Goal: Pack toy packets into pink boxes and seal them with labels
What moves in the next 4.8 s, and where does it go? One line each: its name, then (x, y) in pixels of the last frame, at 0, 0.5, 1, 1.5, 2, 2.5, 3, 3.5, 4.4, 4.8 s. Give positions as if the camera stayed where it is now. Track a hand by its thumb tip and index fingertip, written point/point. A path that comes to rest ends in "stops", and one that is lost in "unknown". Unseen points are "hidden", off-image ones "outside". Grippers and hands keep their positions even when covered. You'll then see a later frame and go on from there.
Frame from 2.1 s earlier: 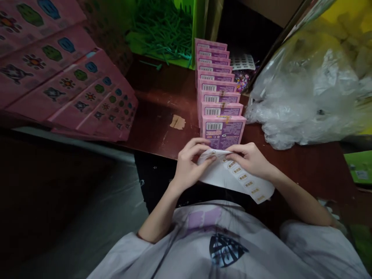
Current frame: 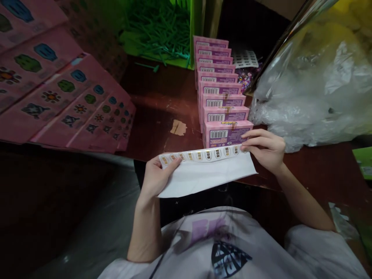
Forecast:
white sheet of seal labels: (205, 169) (196, 169) (193, 171) (189, 167) (194, 162) (197, 165) (196, 163) (206, 151) (190, 155) (200, 158)
left hand: (184, 158)/(180, 157) (176, 159)/(171, 158) (171, 160)/(167, 160) (163, 156)/(159, 156) (165, 153)/(160, 152) (168, 155)/(163, 155) (163, 155)/(159, 155) (170, 147)/(164, 147) (156, 152)/(150, 153) (165, 152)/(161, 153)
right hand: (242, 144)/(243, 147) (222, 81)/(224, 77) (222, 85)/(224, 73) (224, 137)/(220, 139) (232, 118)/(230, 124) (217, 73)/(221, 68) (215, 122)/(211, 120) (222, 118)/(228, 116) unknown

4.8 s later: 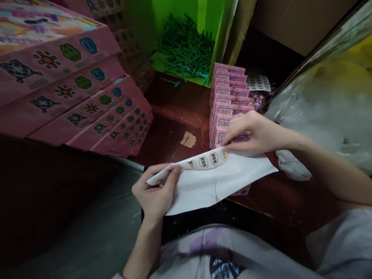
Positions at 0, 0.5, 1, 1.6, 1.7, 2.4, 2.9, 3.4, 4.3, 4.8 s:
white sheet of seal labels: (209, 178) (216, 175) (209, 171) (190, 160) (193, 160) (219, 167) (228, 164) (221, 151) (203, 148) (214, 152)
left hand: (176, 166)/(172, 166) (188, 163)/(183, 161) (183, 161)/(178, 160) (165, 153)/(161, 152) (166, 153)/(162, 152) (191, 152)/(187, 151) (198, 151)/(193, 150) (194, 144)/(189, 143) (177, 140)/(173, 140) (183, 141)/(180, 142)
right hand: (226, 150)/(222, 153) (237, 145)/(234, 150) (240, 84)/(245, 85) (230, 80)/(232, 67) (227, 74)/(229, 57) (231, 134)/(230, 140) (242, 134)/(235, 135) (250, 87)/(245, 95) (229, 77)/(231, 70) (207, 121)/(205, 122)

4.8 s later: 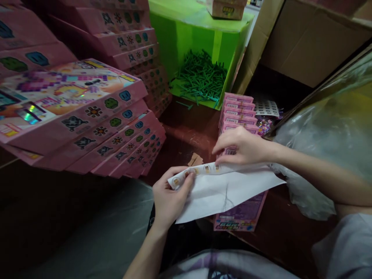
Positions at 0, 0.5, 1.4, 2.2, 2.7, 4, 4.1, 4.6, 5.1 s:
white sheet of seal labels: (222, 188) (225, 194) (226, 194) (186, 157) (190, 157) (184, 151) stops
batch of pink toy boxes: (239, 138) (239, 138) (239, 138) (239, 138) (239, 138) (243, 156) (243, 152) (248, 145) (242, 136)
left hand: (192, 173)/(190, 172) (192, 177)/(191, 175) (193, 175)/(192, 173) (171, 159)/(168, 160) (170, 160)/(170, 161) (225, 212)/(212, 192) (224, 202)/(211, 185) (229, 188)/(216, 166) (225, 177)/(218, 162)
right hand: (216, 158)/(215, 157) (219, 166)/(218, 167) (219, 165)/(219, 169) (240, 98)/(243, 94) (236, 101)/(243, 98) (243, 114)/(242, 113) (243, 113)/(242, 113) (251, 195)/(274, 166) (229, 178)/(238, 171)

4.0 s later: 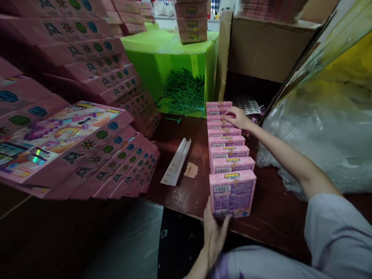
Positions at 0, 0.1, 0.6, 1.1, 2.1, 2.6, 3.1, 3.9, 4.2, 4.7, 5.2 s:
batch of pink toy boxes: (228, 157) (227, 153) (228, 146) (226, 139) (221, 144) (218, 143) (228, 154) (226, 136) (225, 136) (220, 136) (219, 135)
left hand: (226, 213)/(211, 196) (223, 203)/(209, 190) (226, 189)/(210, 171) (221, 180)/(212, 167) (225, 182)/(198, 169) (219, 172)/(200, 162) (226, 185)/(227, 180) (230, 104)/(228, 120) (224, 107)/(225, 123) (220, 97)/(222, 108) (218, 95)/(221, 99)
right hand: (225, 118)/(225, 118) (224, 118)/(224, 118) (242, 190)/(260, 160) (224, 180)/(232, 171) unknown

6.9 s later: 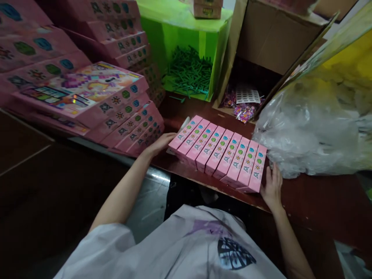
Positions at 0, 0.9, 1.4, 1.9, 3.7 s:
batch of pink toy boxes: (220, 152) (221, 146) (285, 169) outside outside
right hand: (255, 176)/(265, 163) (241, 188)/(245, 186) (288, 231)/(291, 219) (332, 254)/(324, 241) (343, 252)/(361, 256)

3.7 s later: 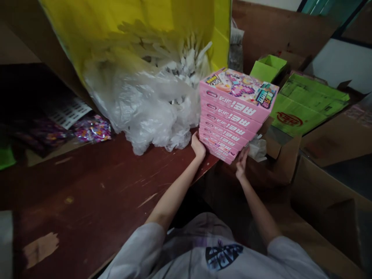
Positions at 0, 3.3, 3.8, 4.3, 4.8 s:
white sheet of seal labels: (6, 242) (6, 242) (6, 242) (6, 242) outside
batch of pink toy boxes: (232, 115) (189, 141) (189, 141) (189, 141) hidden
batch of pink toy boxes: hidden (58, 223) (51, 203) (49, 203) outside
left hand: (193, 135)/(199, 135) outside (73, 233)/(51, 231) (28, 277)/outside outside

